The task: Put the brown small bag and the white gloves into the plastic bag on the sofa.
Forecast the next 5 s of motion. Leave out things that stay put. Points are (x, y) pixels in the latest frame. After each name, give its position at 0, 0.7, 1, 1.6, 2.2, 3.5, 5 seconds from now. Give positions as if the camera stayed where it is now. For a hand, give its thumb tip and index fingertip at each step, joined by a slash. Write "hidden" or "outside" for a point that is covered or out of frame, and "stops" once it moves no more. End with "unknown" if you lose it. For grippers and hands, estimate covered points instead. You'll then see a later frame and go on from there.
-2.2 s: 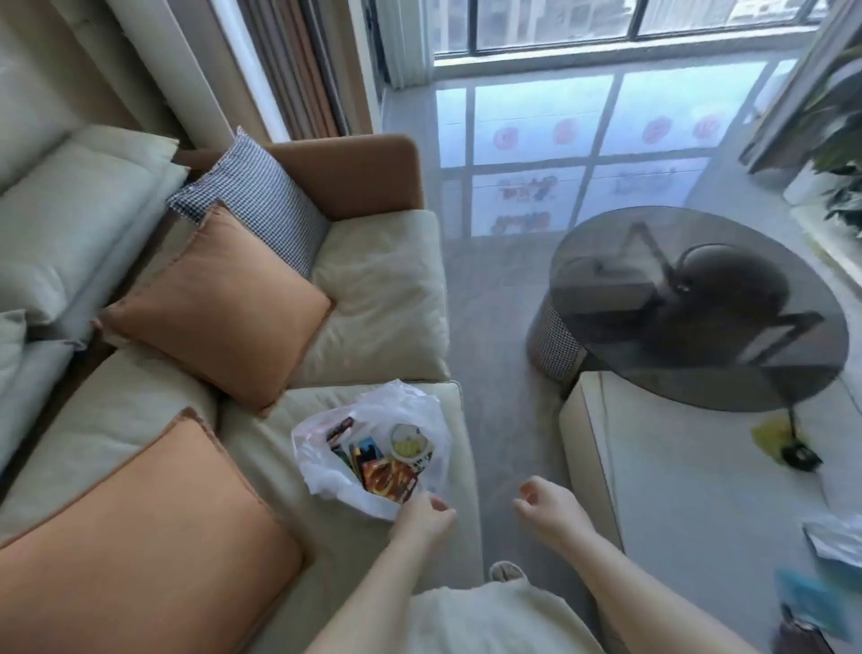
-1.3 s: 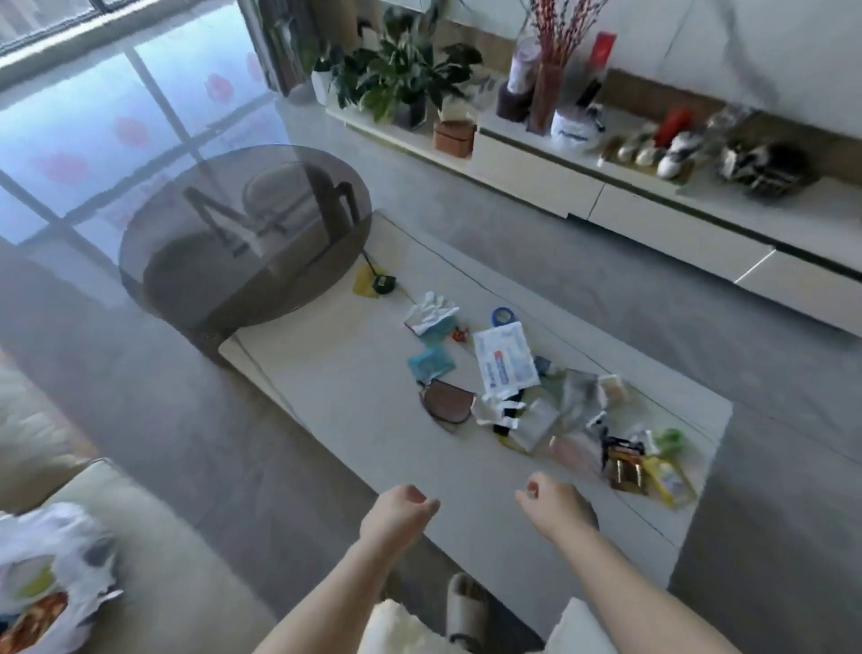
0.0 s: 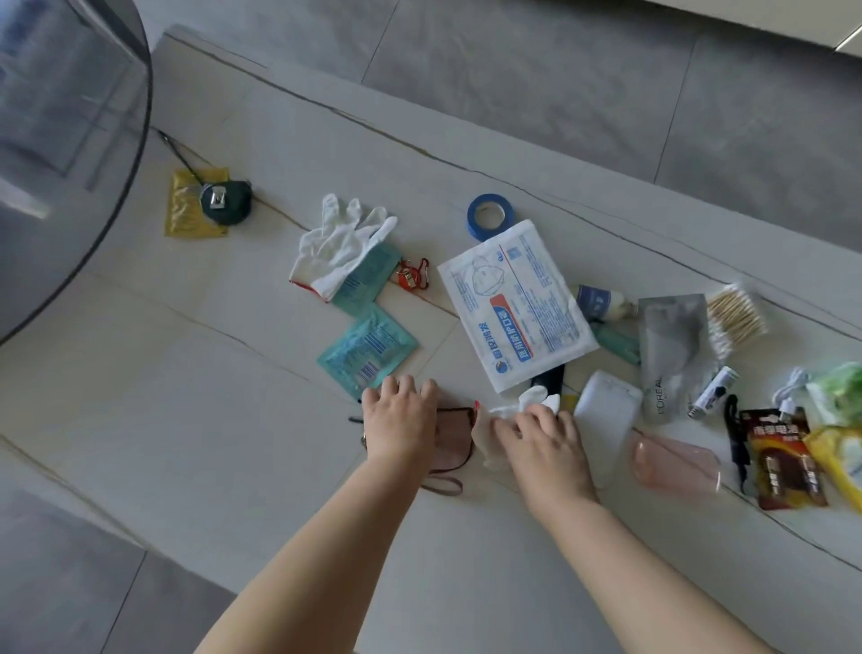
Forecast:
brown zip pouch: (444, 438) (451, 426) (439, 454) outside outside outside hidden
white glove: (512, 421) (513, 334) (513, 363) outside outside outside hidden
white flat packet with blue print: (517, 306) (501, 293) (485, 319) (401, 579) outside outside outside
left hand: (426, 423)/(425, 384) (440, 398)/(412, 412) (427, 428)/(398, 446) outside unknown
right hand: (532, 493)/(512, 456) (530, 317)/(535, 312) (529, 340)/(538, 318) outside/(456, 617) unknown

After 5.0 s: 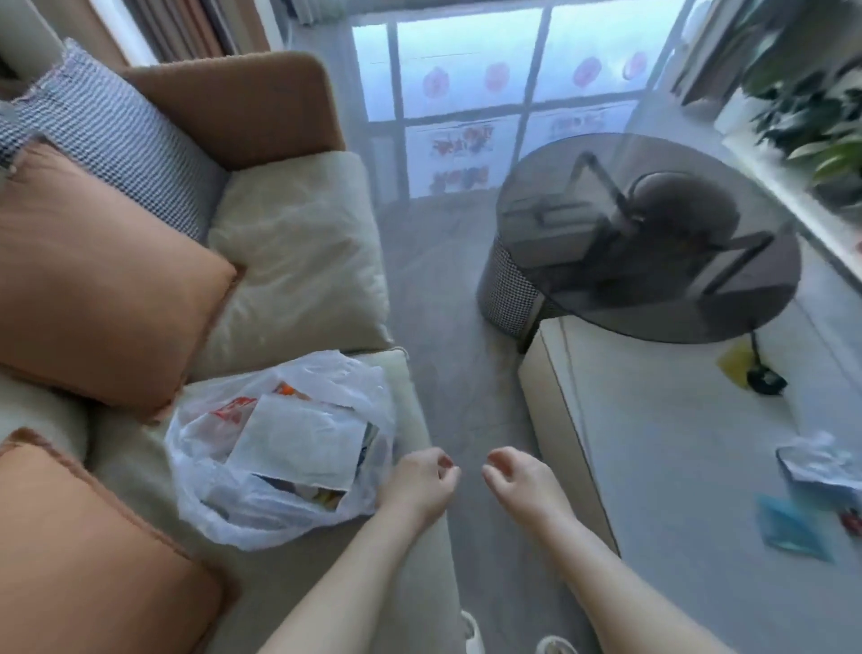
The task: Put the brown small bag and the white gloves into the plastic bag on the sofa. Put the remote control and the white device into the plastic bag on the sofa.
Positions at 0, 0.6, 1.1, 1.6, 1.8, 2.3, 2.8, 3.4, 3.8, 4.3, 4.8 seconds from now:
black remote control: outside outside outside outside outside outside outside outside (259, 560) (212, 430) (234, 422)
white power bank: outside outside outside outside outside outside outside outside (368, 526) (289, 406) (265, 387)
left hand: (457, 462)/(454, 463) outside/(753, 650) outside outside outside outside outside outside (282, 592)/(303, 568) (241, 453)/(247, 443) (261, 450)/(261, 437)
right hand: (482, 465)/(486, 456) outside outside outside outside outside outside outside (389, 541)/(388, 554) (322, 410)/(319, 420) (300, 404)/(297, 407)

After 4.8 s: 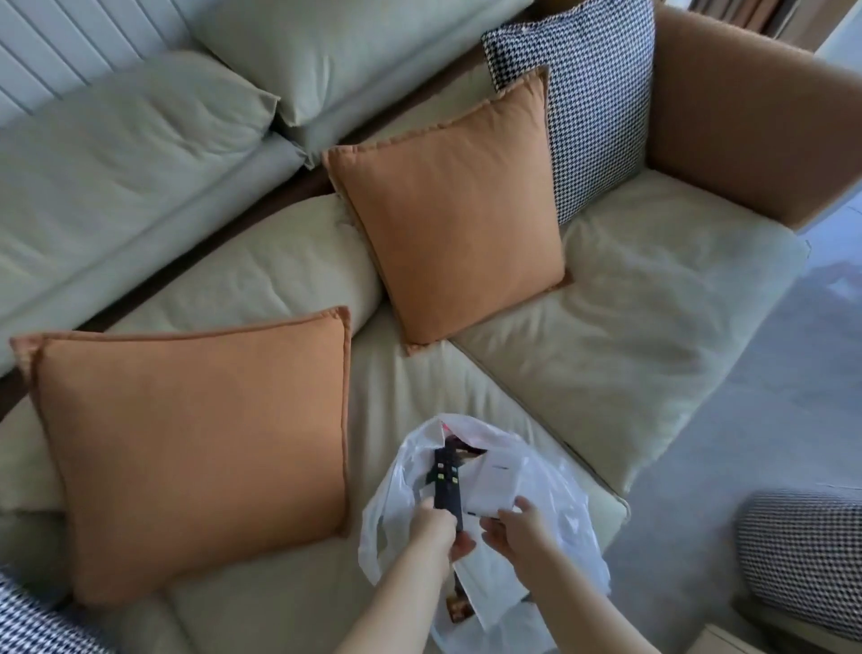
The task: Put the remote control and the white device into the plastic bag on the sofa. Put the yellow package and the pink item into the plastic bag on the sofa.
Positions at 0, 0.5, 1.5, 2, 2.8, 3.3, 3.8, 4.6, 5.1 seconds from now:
black remote control: (447, 485) (467, 458) stops
white power bank: (493, 483) (510, 474) stops
left hand: (443, 520)/(452, 507) (460, 565)/(476, 558) outside unknown
right hand: (503, 523)/(497, 509) (508, 576)/(516, 554) outside unknown

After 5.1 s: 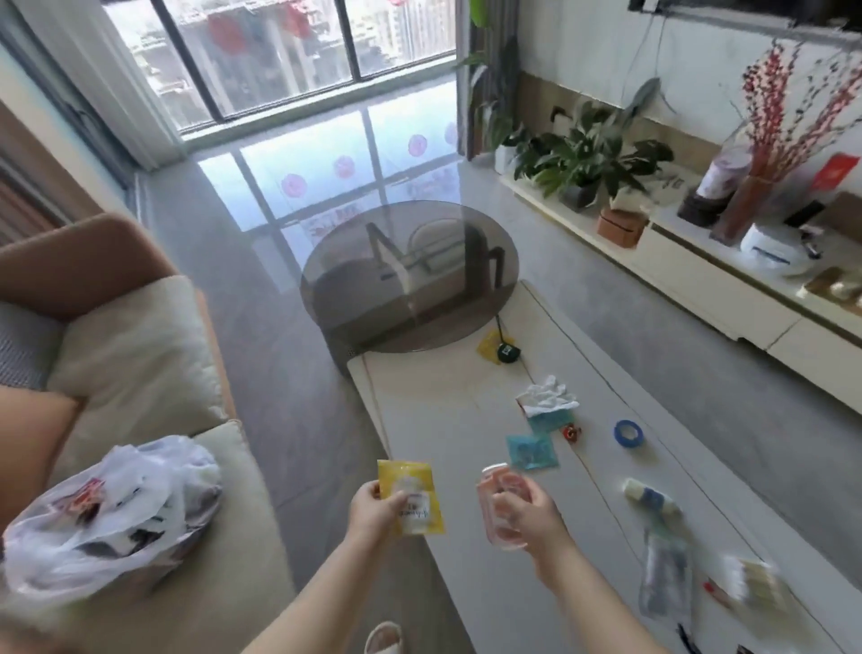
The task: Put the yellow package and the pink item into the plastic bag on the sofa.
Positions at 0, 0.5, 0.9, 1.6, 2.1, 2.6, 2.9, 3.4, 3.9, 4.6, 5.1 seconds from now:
yellow sachet with white label: (411, 496) (178, 499) (57, 538) (71, 525) (73, 513) (86, 489) (86, 489) (86, 489) hidden hidden hidden
pink translucent case: (502, 506) (266, 465) (104, 476) (130, 460) (137, 489) (115, 510) (115, 510) (115, 510) hidden hidden hidden
left hand: (406, 497)/(401, 490) (155, 509)/(144, 500) (18, 553)/(22, 536) (41, 532)/(36, 520) (41, 526)/(43, 503) (58, 509)/(68, 501) (108, 464)/(127, 466) (296, 425)/(296, 434) (472, 445)/(462, 455) (526, 442)/(526, 432) (533, 437)/(529, 426)
right hand: (498, 502)/(494, 485) (236, 470)/(250, 463) (65, 483)/(80, 480) (108, 452)/(105, 459) (114, 484)/(124, 484) (102, 483)/(119, 475) (136, 447)/(148, 450) (319, 433)/(325, 434) (515, 476)/(519, 481) (554, 468)/(572, 458) (558, 472)/(582, 451)

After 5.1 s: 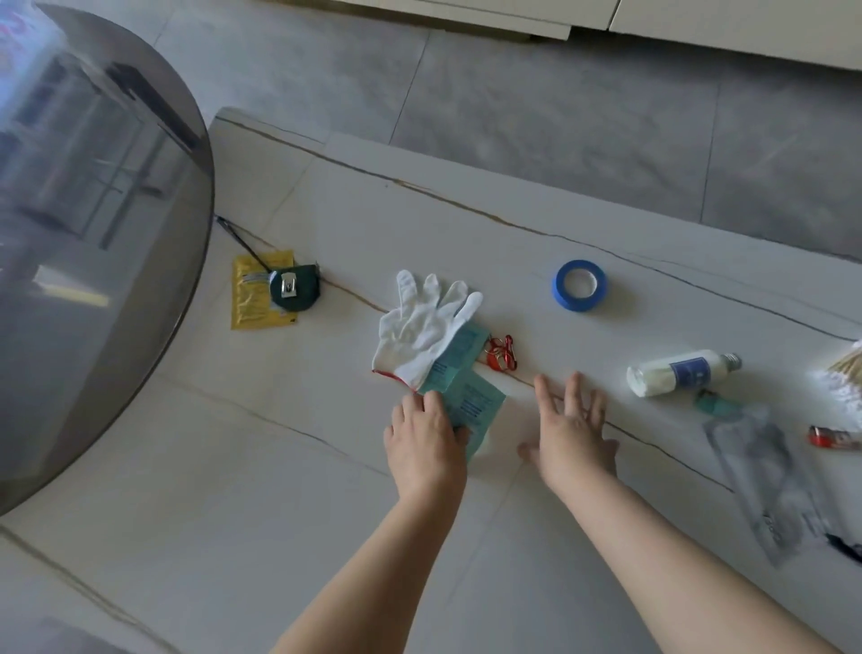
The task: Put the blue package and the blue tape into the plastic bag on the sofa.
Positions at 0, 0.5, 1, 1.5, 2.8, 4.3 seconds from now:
teal sachet: (471, 407) (455, 341) (406, 369) (451, 355) (438, 398) hidden
white glove with red cuff: (423, 328) (417, 301) (412, 318) (448, 313) (428, 355) hidden
teal sachet: (458, 356) (456, 358) (455, 361) (419, 336) (466, 432) hidden
blue tape roll: (579, 285) (579, 285) (579, 285) (579, 285) (542, 354) hidden
left hand: (459, 421)/(437, 401) (446, 345)/(428, 320) (407, 379)/(387, 360) (444, 355)/(417, 348) (435, 396)/(396, 396) unknown
right hand: (534, 439)/(543, 370) (521, 437)/(541, 368) (529, 435)/(542, 367) (528, 434)/(542, 366) (540, 377)/(539, 341) unknown

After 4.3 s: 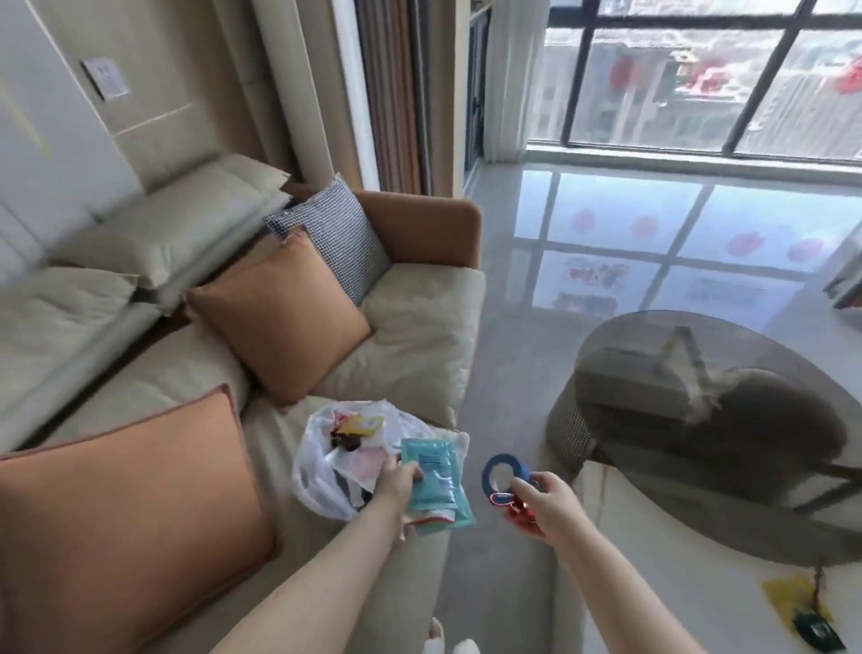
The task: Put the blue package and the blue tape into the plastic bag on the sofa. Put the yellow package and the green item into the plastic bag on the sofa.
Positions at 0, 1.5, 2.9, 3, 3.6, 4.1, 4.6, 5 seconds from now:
teal sachet: (431, 475) (347, 432) hidden hidden hidden hidden hidden hidden
white glove with red cuff: (431, 514) (348, 409) hidden hidden hidden hidden hidden hidden
teal sachet: (455, 515) (365, 401) hidden hidden hidden hidden hidden hidden
blue tape roll: (505, 477) (389, 425) stops
yellow sachet: (789, 601) (789, 601) (789, 601) (789, 601) (789, 601) (786, 591) (752, 605) (735, 554)
dark green tape measure: (818, 630) (818, 630) (818, 630) (818, 630) (818, 630) (804, 616) (773, 640) (770, 592)
left hand: (418, 480)/(418, 463) (336, 432)/(335, 430) (715, 558)/(696, 558) (743, 574)/(723, 569) (772, 596)/(753, 581) (772, 588)/(757, 571) (736, 594)/(732, 591) (718, 549)/(721, 547)
right hand: (513, 483)/(513, 482) (380, 426)/(378, 425) (787, 629)/(783, 638) (814, 649)/outside (812, 637)/(834, 642) (791, 613)/(827, 610) (765, 628)/(789, 646) (762, 583)/(772, 583)

